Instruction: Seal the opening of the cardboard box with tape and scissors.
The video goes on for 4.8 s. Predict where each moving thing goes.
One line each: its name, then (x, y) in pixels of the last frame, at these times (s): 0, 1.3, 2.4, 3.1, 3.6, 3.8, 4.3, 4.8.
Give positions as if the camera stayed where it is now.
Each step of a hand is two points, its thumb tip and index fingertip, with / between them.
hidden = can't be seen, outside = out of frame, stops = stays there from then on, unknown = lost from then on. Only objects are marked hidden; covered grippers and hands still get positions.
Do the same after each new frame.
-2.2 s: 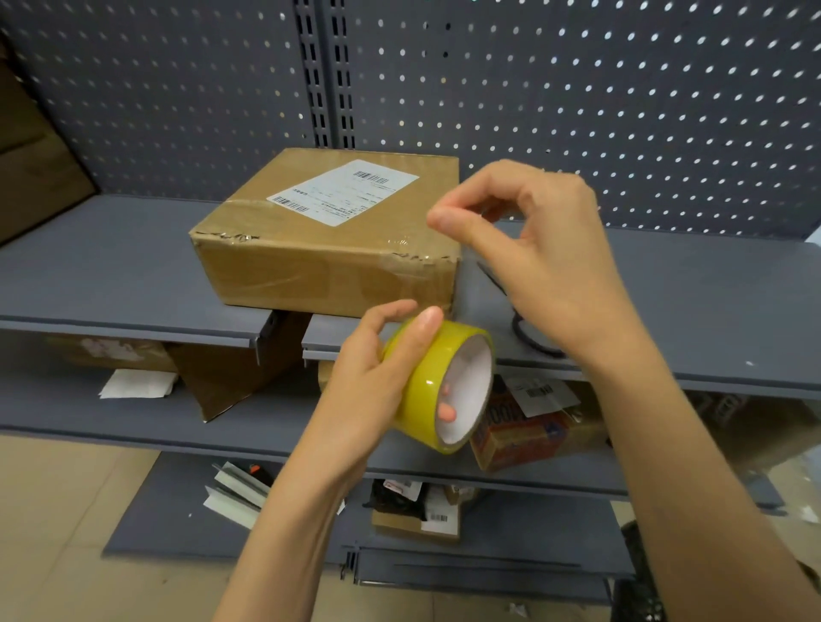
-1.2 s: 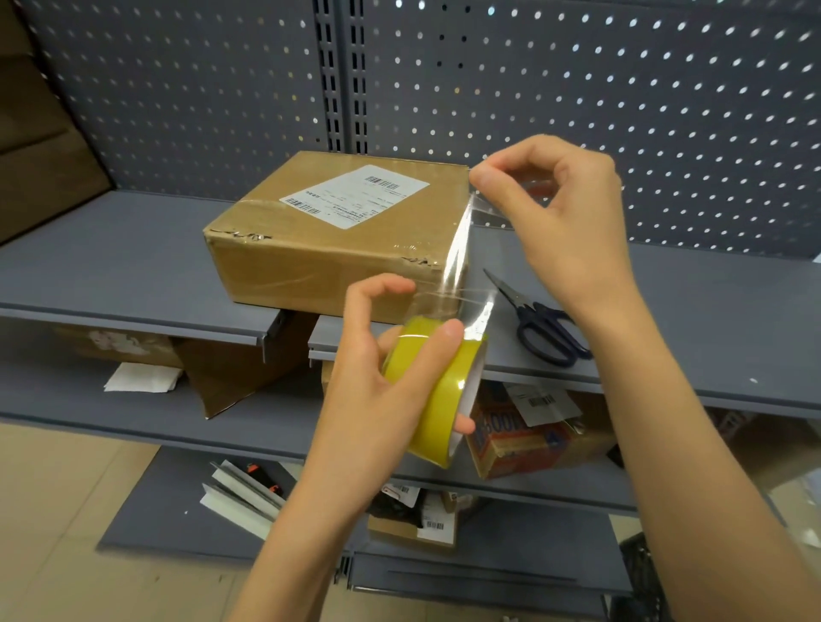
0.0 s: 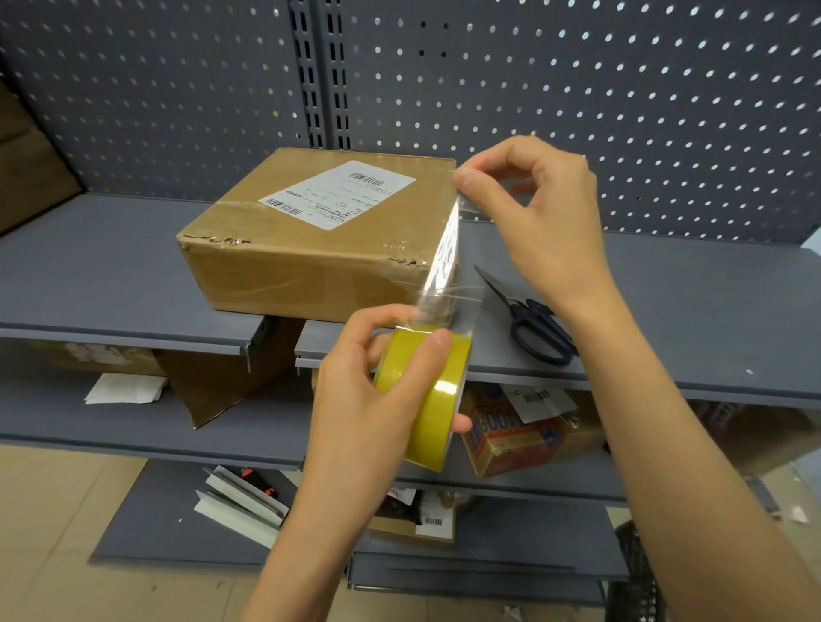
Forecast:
yellow tape roll: (423, 395) (424, 369) (414, 407) (407, 402) (409, 405) stops
dark blue scissors: (527, 317) (527, 317) (527, 317) (527, 317) (524, 313) (529, 317) (539, 291) (567, 379)
left hand: (444, 337)/(432, 312) (448, 308)/(414, 271) (431, 345)/(410, 311) (425, 340)/(423, 311) (424, 338)/(412, 308) (424, 339)/(411, 310) stops
right hand: (462, 170)/(455, 179) (425, 198)/(413, 212) (410, 240)/(402, 214) (411, 239)/(402, 214) (519, 305)/(536, 303) (525, 315)/(552, 319) (527, 300)/(548, 289) (538, 410)/(565, 372)

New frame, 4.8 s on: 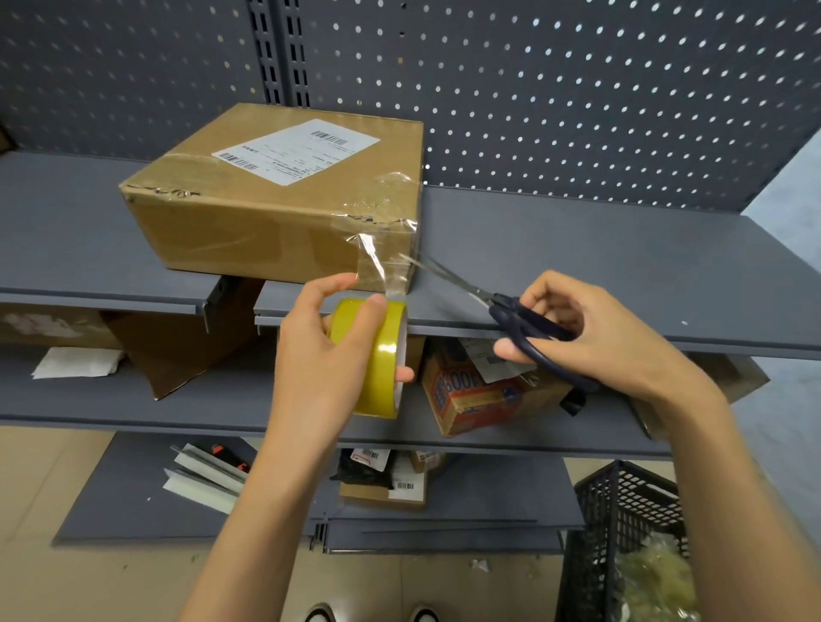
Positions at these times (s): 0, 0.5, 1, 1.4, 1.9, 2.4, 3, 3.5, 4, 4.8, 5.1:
yellow tape roll: (369, 358) (369, 358) (368, 357) (367, 361) (334, 337) (336, 347) (314, 287) (151, 139) (50, 173) (66, 217) (66, 217)
dark blue scissors: (511, 314) (470, 319) (463, 310) (462, 311) (428, 283) (492, 237) (465, 260) (480, 271) stops
left hand: (381, 291)/(364, 266) (382, 291)/(368, 266) (381, 292)/(366, 269) (380, 295)/(365, 275) (336, 273)/(331, 264) (357, 288)/(313, 253) (355, 278)/(301, 254) (204, 157)/(146, 102) (73, 197)/(41, 168) (145, 138)/(186, 115) (342, 180)/(364, 157)
right hand: (488, 351)/(517, 321) (462, 347)/(471, 328) (461, 340)/(468, 326) (458, 342)/(472, 327) (419, 329)/(447, 305) (493, 249)/(508, 250) (477, 256)/(483, 259) (456, 150)/(457, 158) (244, 100)/(265, 104) (259, 110)/(278, 152) (392, 164)/(396, 161)

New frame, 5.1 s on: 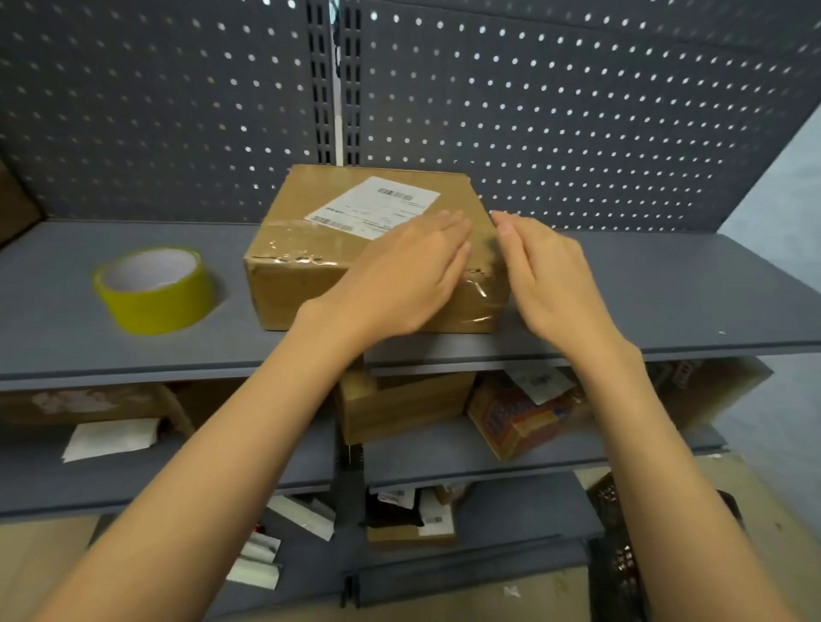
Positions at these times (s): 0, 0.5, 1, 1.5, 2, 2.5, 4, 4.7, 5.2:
cardboard box with slanted white label: (375, 247) (375, 247) (375, 247) (375, 247) (375, 247) (375, 247) (375, 247) (385, 248) (453, 205)
left hand: (467, 240)/(466, 216) (475, 264)/(473, 233) (492, 259)/(474, 235) (481, 267)/(468, 227) (464, 302)/(468, 225) (494, 287)/(489, 220) (462, 241)/(426, 217) (302, 224)/(287, 231) (359, 177)/(337, 175)
right hand: (504, 223)/(489, 216) (509, 254)/(492, 228) (489, 240)/(466, 240) (486, 255)/(470, 224) (484, 310)/(493, 225) (510, 245)/(501, 237) (473, 258)/(498, 206) (462, 235)/(483, 230) (550, 199)/(554, 187)

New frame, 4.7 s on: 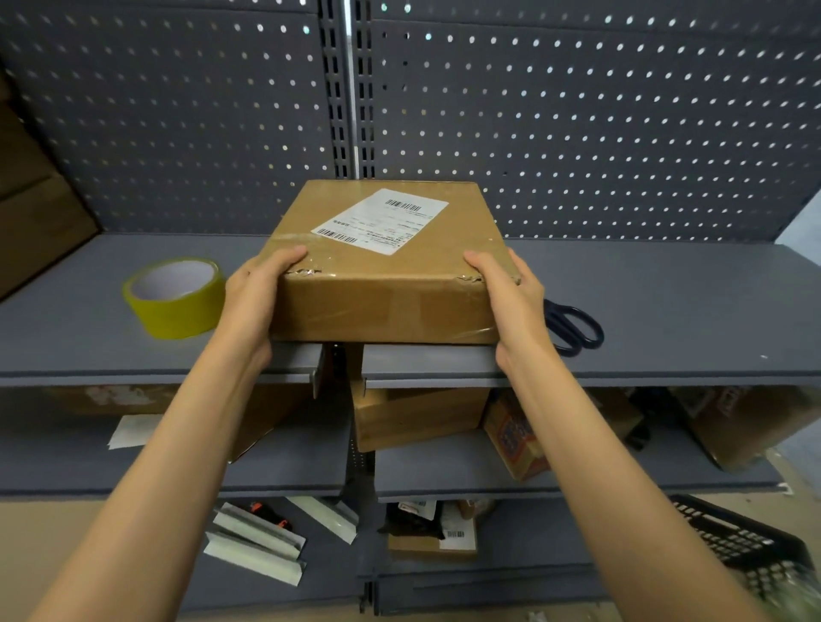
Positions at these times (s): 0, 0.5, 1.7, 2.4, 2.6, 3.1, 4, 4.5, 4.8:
cardboard box with slanted white label: (387, 260) (459, 218) (814, 248) outside outside outside stops
left hand: (304, 239)/(295, 244) (351, 195)/(336, 192) (714, 230)/(638, 225) (809, 254)/(751, 250) (791, 258)/(741, 254) (762, 248)/(709, 244) (812, 226)/(763, 208) (752, 205)/(712, 194) (618, 204)/(579, 194)
right hand: (462, 249)/(490, 243) (550, 212)/(557, 200) outside outside outside outside outside outside (728, 204)/(721, 179)

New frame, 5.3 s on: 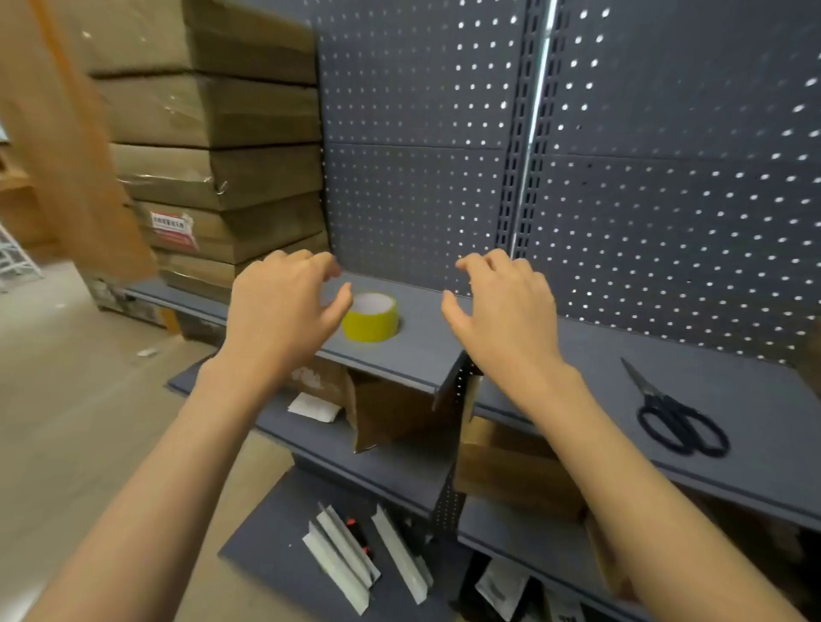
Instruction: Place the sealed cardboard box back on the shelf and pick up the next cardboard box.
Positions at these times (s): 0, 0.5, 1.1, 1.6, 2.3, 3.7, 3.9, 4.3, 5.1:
cardboard box with white label and red-bordered sticker: (199, 39) (199, 39) (199, 39) (210, 42) (197, 21) (402, 62) (427, 109) (484, 207) (513, 320)
left hand: (351, 278)/(335, 270) (200, 194)/(188, 195) (121, 110)/(126, 108) (76, 6)/(88, 16) outside (271, 5)/(294, 35) (313, 67)/(328, 82) (393, 185)/(393, 192) (438, 299)/(432, 295)
right hand: (445, 282)/(459, 258) (262, 201)/(278, 188) (179, 102)/(202, 99) outside/(237, 16) outside outside/(478, 10) (481, 49)/(499, 81) (559, 197)/(554, 209) (599, 336)/(602, 330)

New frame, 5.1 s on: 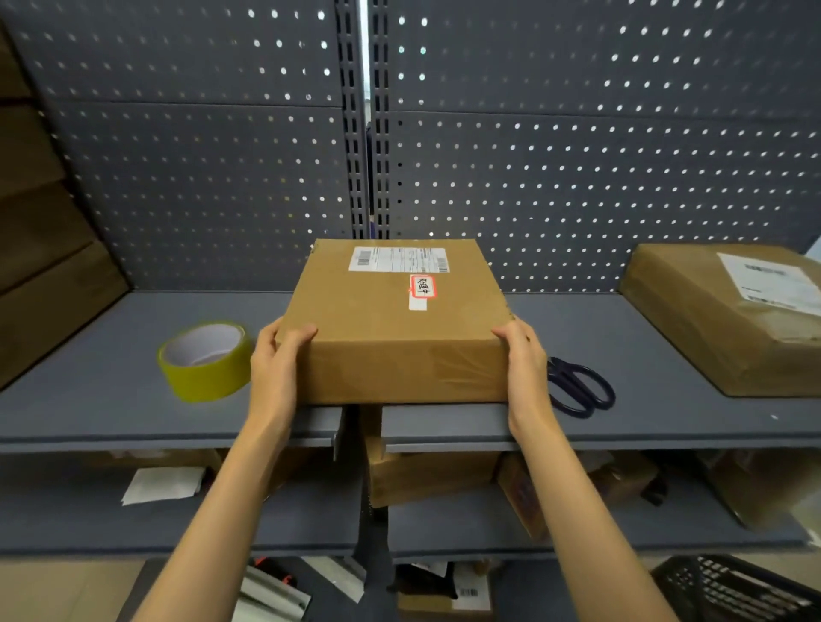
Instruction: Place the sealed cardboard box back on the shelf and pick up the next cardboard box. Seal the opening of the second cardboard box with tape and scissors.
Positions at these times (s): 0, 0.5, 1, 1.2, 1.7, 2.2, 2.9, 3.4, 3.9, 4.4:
cardboard box with white label and red-bordered sticker: (400, 318) (396, 322) (394, 324) (397, 317) (401, 223) (413, 187) (396, 311) (397, 323) stops
left hand: (306, 320)/(295, 312) (305, 325)/(291, 315) (276, 323)/(289, 314) (270, 329)/(288, 312) (267, 275)/(218, 277) (353, 297)/(301, 240) (312, 325)/(331, 326) (328, 331)/(307, 294) (317, 368)/(328, 310) (316, 363)/(328, 318)
right hand: (496, 322)/(494, 310) (499, 326)/(494, 317) (506, 322)/(489, 315) (509, 323)/(481, 316) (516, 298)/(519, 267) (519, 265)/(591, 253) (513, 325)/(496, 318) (504, 318)/(518, 288) (323, 354)/(328, 303) (323, 354)/(324, 308)

